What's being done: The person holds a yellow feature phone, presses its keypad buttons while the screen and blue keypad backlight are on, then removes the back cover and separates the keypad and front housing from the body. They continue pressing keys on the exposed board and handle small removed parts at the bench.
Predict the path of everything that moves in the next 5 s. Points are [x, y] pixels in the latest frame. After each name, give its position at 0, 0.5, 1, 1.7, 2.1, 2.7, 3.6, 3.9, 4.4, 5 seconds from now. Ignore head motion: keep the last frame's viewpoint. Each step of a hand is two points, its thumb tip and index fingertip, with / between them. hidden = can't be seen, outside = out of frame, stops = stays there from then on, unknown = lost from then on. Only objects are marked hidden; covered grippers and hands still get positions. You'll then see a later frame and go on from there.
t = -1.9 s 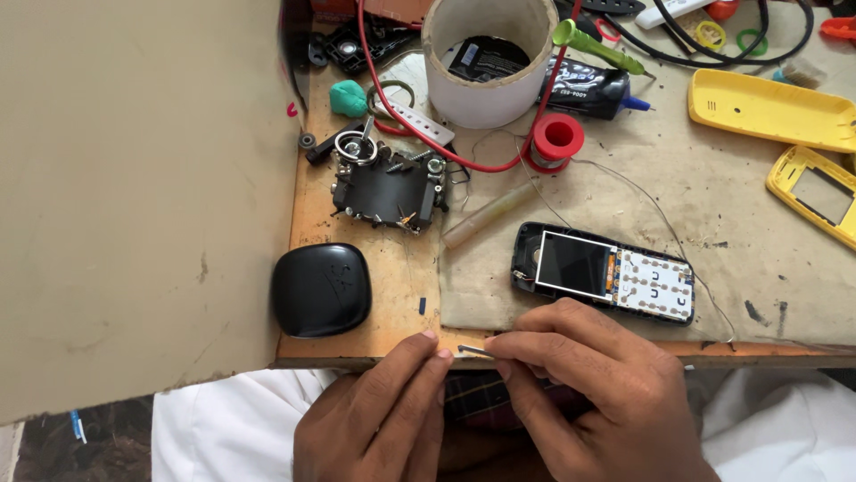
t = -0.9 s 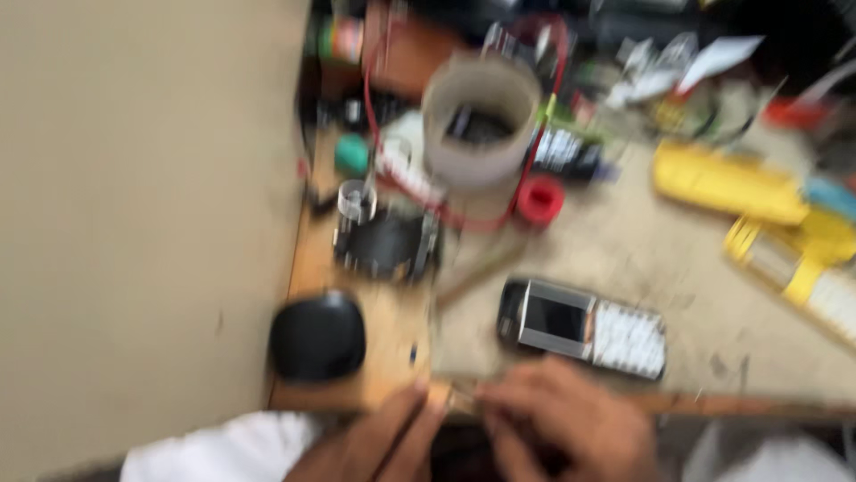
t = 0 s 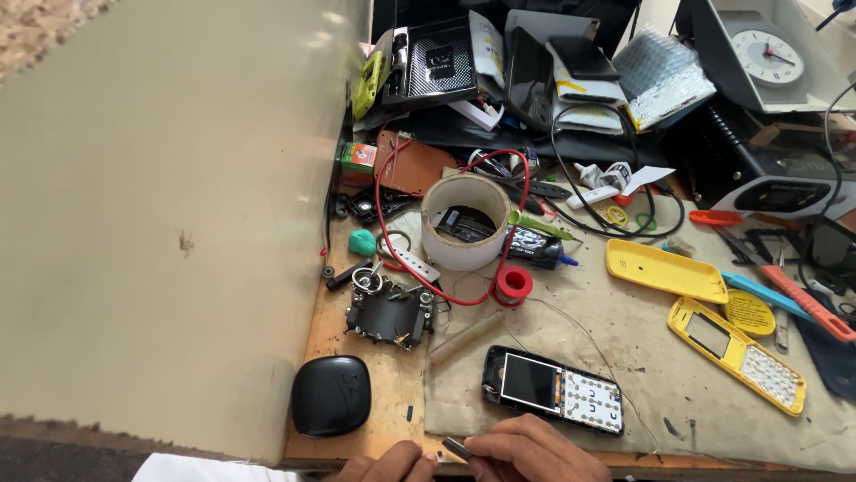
left hand: [421, 471]/[423, 451] [420, 468]/[423, 451] [414, 470]/[426, 453] outside/[435, 463] outside/[431, 463] outside/[434, 462] outside/[436, 465] stops
right hand: [472, 449]/[474, 438] [473, 450]/[473, 437] [480, 457]/[479, 442] [483, 456]/[479, 431] [475, 465]/[473, 437] [477, 462]/[476, 431] [471, 464]/[459, 430] stops

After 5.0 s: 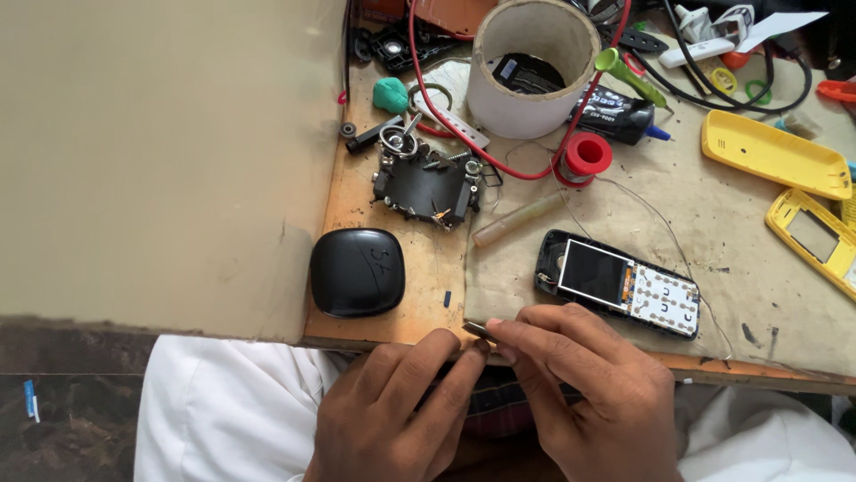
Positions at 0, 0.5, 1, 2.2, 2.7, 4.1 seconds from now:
small flat metal blade: [480, 331] [470, 332] [487, 331] [475, 334] [512, 356] [746, 261]
left hand: [461, 382]/[471, 347] [462, 377]/[469, 343] [466, 372]/[467, 351] [463, 367]/[464, 350] [469, 361]/[466, 348] [509, 381]/[501, 364]
right hand: [508, 349]/[498, 318] [509, 363]/[488, 324] [517, 350]/[507, 321] [508, 358]/[495, 327] [535, 357]/[544, 343] [774, 277]/[786, 268]

